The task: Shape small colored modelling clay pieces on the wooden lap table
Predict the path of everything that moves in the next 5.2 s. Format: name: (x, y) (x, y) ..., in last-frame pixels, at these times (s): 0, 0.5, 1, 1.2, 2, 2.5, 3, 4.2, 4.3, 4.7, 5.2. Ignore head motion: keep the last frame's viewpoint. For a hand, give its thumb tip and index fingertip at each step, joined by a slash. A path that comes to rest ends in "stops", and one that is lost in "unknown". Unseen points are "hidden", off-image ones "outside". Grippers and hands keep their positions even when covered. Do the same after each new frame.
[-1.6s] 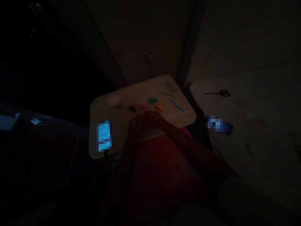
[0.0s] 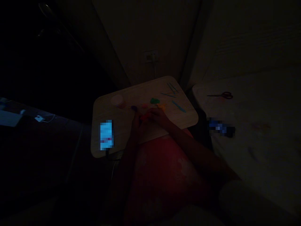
left hand: (148, 118)/(144, 119) (146, 117)/(149, 117) (149, 118)/(147, 122) (149, 119)/(147, 124) (148, 117)/(148, 120) (148, 118)/(146, 123) (143, 117)/(148, 120) (148, 119)/(148, 122) (146, 118)/(148, 121) (143, 117)/(143, 122) (152, 123)/(145, 110)
right hand: (147, 114)/(146, 116) (145, 116)/(145, 116) (145, 115)/(148, 119) (146, 115)/(148, 119) (146, 113)/(149, 117) (147, 115)/(148, 121) (142, 120)/(147, 120) (142, 123)/(146, 124) (142, 123)/(145, 124) (142, 124)/(144, 125) (144, 118)/(148, 125)

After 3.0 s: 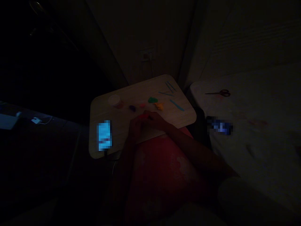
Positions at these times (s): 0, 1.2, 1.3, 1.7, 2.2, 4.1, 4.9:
left hand: (141, 117)/(146, 120) (146, 118)/(147, 122) (144, 117)/(146, 121) (141, 116)/(142, 122) (150, 123)/(143, 110) unknown

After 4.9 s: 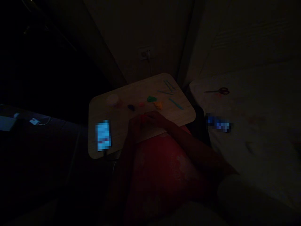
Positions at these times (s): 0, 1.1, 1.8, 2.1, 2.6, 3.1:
left hand: (140, 116)/(144, 122) (147, 119)/(148, 122) (140, 117)/(141, 125) (145, 118)/(145, 123) (146, 117)/(147, 122) (142, 117)/(142, 123)

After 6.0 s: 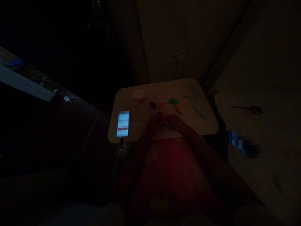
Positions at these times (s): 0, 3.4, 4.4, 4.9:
red modelling clay piece: (163, 119) (158, 114) (161, 114) (162, 113)
left hand: (169, 120)/(162, 121) (160, 115)/(159, 116) (163, 117)/(162, 116) (163, 115)/(162, 113)

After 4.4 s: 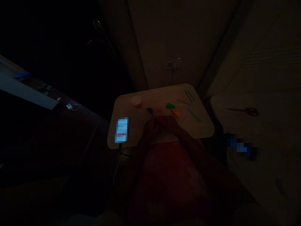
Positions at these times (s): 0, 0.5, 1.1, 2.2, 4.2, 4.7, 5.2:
left hand: (161, 122)/(160, 121) (161, 120)/(160, 118) (161, 120)/(160, 125) (161, 120)/(161, 117) (163, 123)/(163, 123) (164, 125)/(161, 126) (163, 124)/(160, 129)
right hand: (157, 118)/(158, 124) (158, 117)/(156, 122) (158, 117)/(159, 125) (158, 118)/(155, 120) (164, 115)/(163, 122) (162, 123)/(160, 126) (158, 124)/(162, 127)

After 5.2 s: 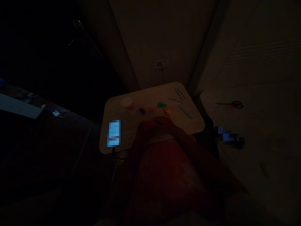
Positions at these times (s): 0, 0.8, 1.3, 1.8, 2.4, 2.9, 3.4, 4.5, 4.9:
red modelling clay piece: (151, 125) (153, 122) (155, 122) (155, 123) (155, 122) (154, 124) (152, 126) (151, 116) (147, 115)
left hand: (155, 124)/(154, 130) (156, 123)/(155, 124) (158, 127)/(154, 122) (156, 125)/(156, 123) (157, 124)/(159, 124) (157, 126)/(155, 126) (157, 127)/(155, 127) (152, 115)/(153, 113) (150, 113)/(149, 114)
right hand: (150, 124)/(155, 127) (153, 121)/(156, 126) (151, 120)/(154, 126) (153, 119)/(156, 126) (155, 116)/(157, 123) (152, 124)/(154, 128) (151, 124)/(157, 129) (165, 112)/(168, 107) (164, 112)/(162, 110)

